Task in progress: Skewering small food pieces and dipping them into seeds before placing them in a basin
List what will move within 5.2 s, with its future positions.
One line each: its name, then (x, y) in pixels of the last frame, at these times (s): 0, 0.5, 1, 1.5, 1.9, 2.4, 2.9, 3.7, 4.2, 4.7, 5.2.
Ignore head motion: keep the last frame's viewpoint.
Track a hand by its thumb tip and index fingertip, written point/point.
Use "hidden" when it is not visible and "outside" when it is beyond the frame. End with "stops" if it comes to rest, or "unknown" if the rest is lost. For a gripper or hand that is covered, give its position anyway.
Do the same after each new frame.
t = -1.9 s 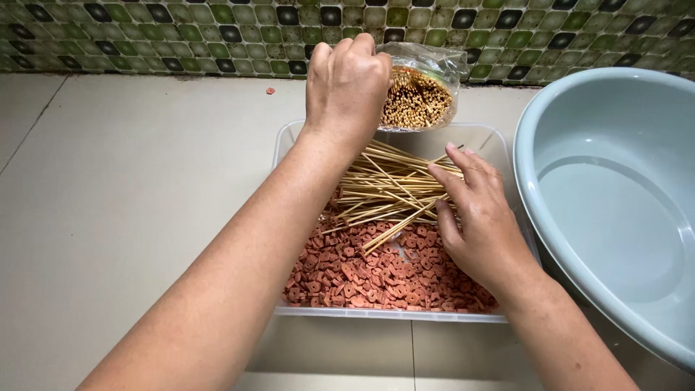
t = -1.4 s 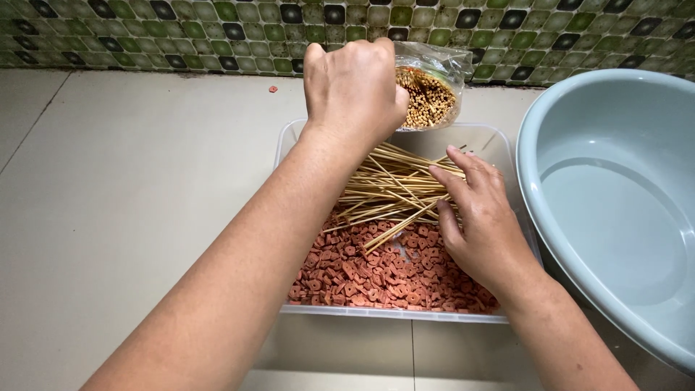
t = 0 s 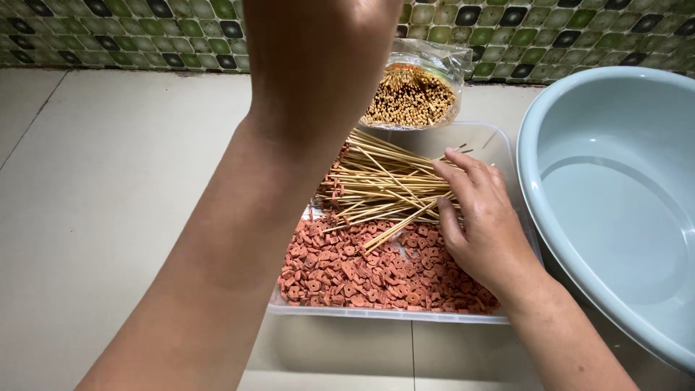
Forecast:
bamboo skewer: hidden (445, 98) (441, 151) (415, 152) (413, 154) (411, 154) (410, 153) (418, 153) (405, 163) stops
left hand: (400, 6)/(397, 16) (405, 45)/(402, 44) (376, 119)/(384, 121) (433, 302)/(411, 275) (414, 297)/(414, 286) (409, 292)/(423, 285) (415, 301)/(433, 270) (423, 212)/(428, 203) (346, 134)/(348, 125) (346, 133)/(347, 125) (353, 139)/(354, 131)
right hand: (442, 201)/(434, 163) (463, 179)/(480, 154) (468, 176)/(459, 171) (461, 194)/(440, 166) (457, 193)/(438, 168) (461, 198)/(438, 169) (461, 198)/(437, 169) (458, 188)/(441, 164) (452, 202)/(424, 167) stops

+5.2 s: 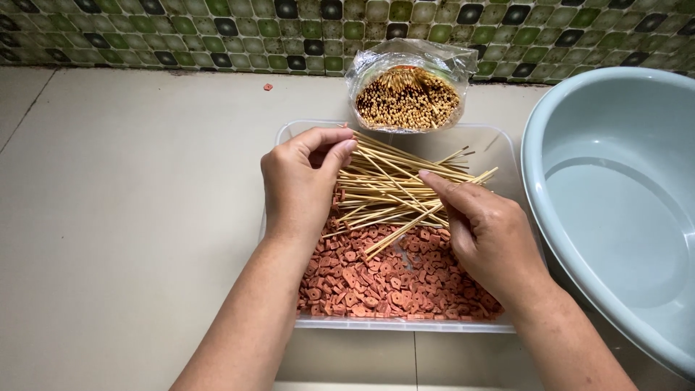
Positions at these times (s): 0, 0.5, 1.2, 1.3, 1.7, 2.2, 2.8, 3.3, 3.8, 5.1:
bamboo skewer: (407, 168) (411, 161) (396, 128) (396, 133) (396, 150) hidden hidden hidden hidden hidden
left hand: (353, 143)/(353, 134) (364, 145)/(362, 136) (325, 126)/(320, 113) (323, 125)/(319, 112) (333, 133)/(325, 123) (398, 124)/(393, 100) (391, 69)/(397, 72) (557, 99)/(551, 109) (407, 62)/(440, 68) (344, 132)/(365, 133)
right hand: (452, 207)/(424, 172) (445, 202)/(433, 171) (453, 204)/(448, 151) (451, 206)/(445, 153) (449, 205)/(443, 157) (450, 208)/(437, 167) (449, 207)/(437, 170) (452, 195)/(464, 147) (461, 196)/(485, 142) (443, 211)/(427, 181)

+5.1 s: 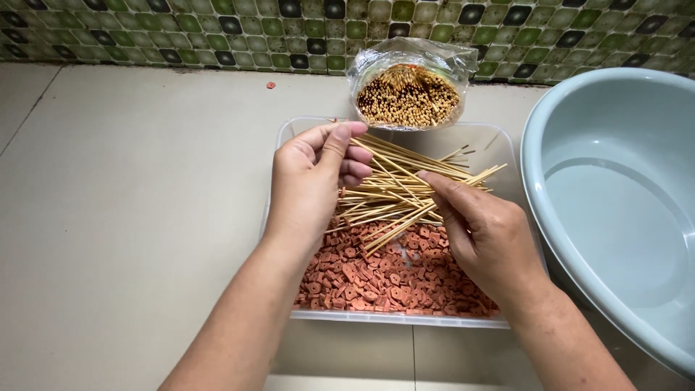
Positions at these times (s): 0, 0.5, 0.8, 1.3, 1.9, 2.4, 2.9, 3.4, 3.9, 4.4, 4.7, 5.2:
bamboo skewer: (395, 179) (359, 140) (362, 145) (389, 173) (398, 163) (404, 162) (404, 162) (403, 162) stops
left hand: (346, 126)/(366, 127) (261, 62)/(259, 91) (276, 71)/(282, 76) (369, 151)/(361, 163) (343, 130)/(346, 144) (449, 313)/(424, 273) (414, 305)/(418, 297) (416, 285)/(415, 286) (417, 281)/(419, 281) (421, 287)/(415, 283) (418, 283)/(413, 283) (414, 285)/(409, 286)
right hand: (443, 205)/(427, 175) (463, 209)/(441, 188) (440, 196)/(445, 201) (433, 211)/(418, 191) (448, 200)/(438, 189) (449, 199)/(440, 190) (448, 201)/(440, 189) (448, 200)/(438, 188) (448, 199)/(435, 190) stops

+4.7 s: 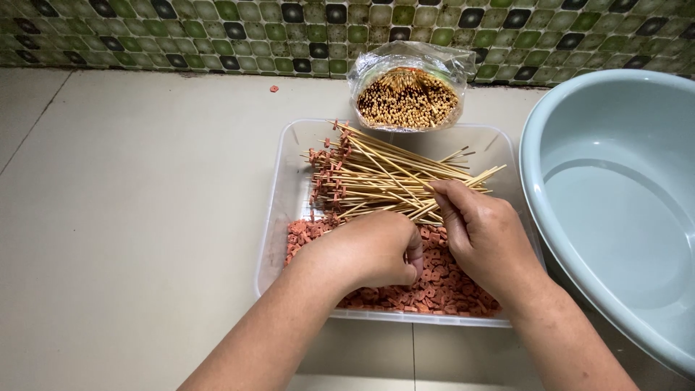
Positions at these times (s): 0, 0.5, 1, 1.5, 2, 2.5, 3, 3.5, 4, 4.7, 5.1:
bamboo skewer: (399, 166) (398, 167) (398, 166) (398, 166) (398, 167) (407, 166) (406, 164) (405, 168) (399, 181) (405, 175) (403, 173)
left hand: (415, 281)/(410, 281) (410, 284)/(406, 285) (411, 292)/(410, 279) (411, 287)/(412, 276) (414, 290)/(412, 280) (416, 197)/(416, 195) (371, 139)/(372, 140) (361, 135)/(364, 135) (357, 134)/(354, 134) (361, 138)/(366, 130) (362, 134)/(371, 125)
right hand: (444, 199)/(429, 194) (445, 199)/(427, 193) (444, 199)/(428, 193) (443, 198)/(428, 192) (441, 198)/(429, 195) (445, 200)/(423, 175) (445, 205)/(419, 169) (444, 207)/(415, 168) (442, 210)/(412, 172) (445, 215)/(417, 176) (451, 219)/(418, 183)

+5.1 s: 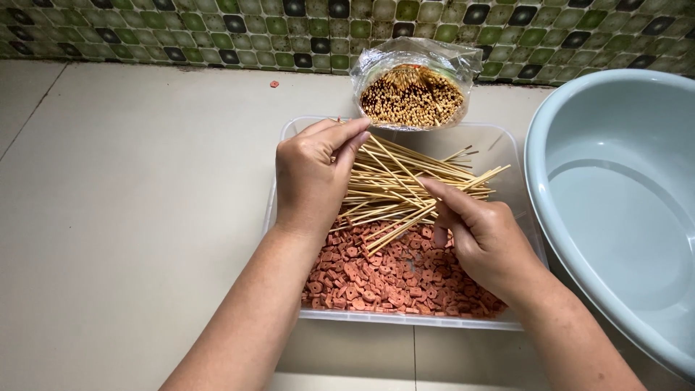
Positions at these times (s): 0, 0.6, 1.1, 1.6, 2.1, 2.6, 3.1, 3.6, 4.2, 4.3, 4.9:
bamboo skewer: (407, 172) (408, 173) (413, 164) (408, 164) (394, 154) (380, 148) (392, 149) hidden hidden hidden hidden
small red food slice: hidden hidden hidden (356, 130) (326, 123) (296, 114) (320, 126) hidden hidden hidden hidden
left hand: (366, 131)/(375, 122) (362, 134)/(370, 125) (365, 134)/(373, 127) (352, 123)/(353, 126) (314, 108)/(318, 125) (279, 100)/(288, 116) (307, 112)/(310, 118) (325, 141)/(307, 123) (349, 143)/(333, 118) (368, 138)/(362, 115) (414, 97)/(414, 80)
right hand: (454, 218)/(421, 181) (442, 206)/(428, 193) (454, 199)/(439, 181) (452, 194)/(435, 177) (459, 187)/(440, 172) (468, 186)/(457, 171) (467, 193)/(464, 151) (461, 194)/(447, 175) (457, 197)/(442, 187) stops

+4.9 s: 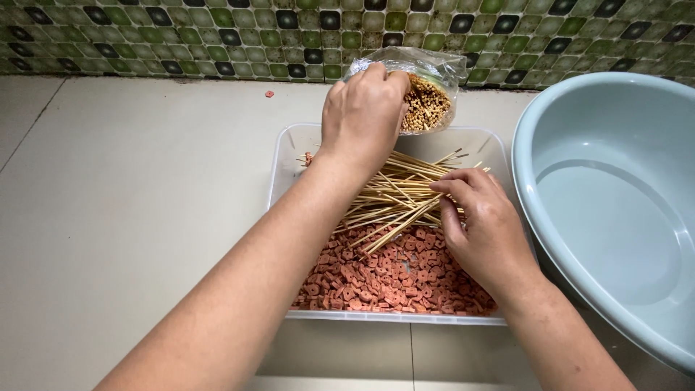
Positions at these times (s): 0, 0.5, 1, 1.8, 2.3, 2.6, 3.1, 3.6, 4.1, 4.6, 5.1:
bamboo skewer: hidden hidden hidden hidden hidden (361, 174) (378, 176) (384, 180) (390, 176) (396, 163) (396, 173)
left hand: (401, 105)/(401, 89) (367, 90)/(381, 93) (370, 97)/(385, 95) (422, 38)/(414, 42) (358, 44)/(368, 40) (282, 117)/(294, 118) (311, 140)/(323, 140) (316, 145)/(325, 145) (331, 146)/(332, 143) (422, 203)/(423, 211) (450, 285)/(425, 270)
right hand: (445, 202)/(433, 187) (444, 203)/(431, 186) (444, 204)/(429, 187) (444, 204)/(429, 186) (446, 198)/(437, 169) (403, 222)/(403, 174) (424, 212)/(407, 193) (434, 211)/(416, 199) (437, 204)/(423, 200) (443, 203)/(430, 190) (442, 207)/(431, 192)

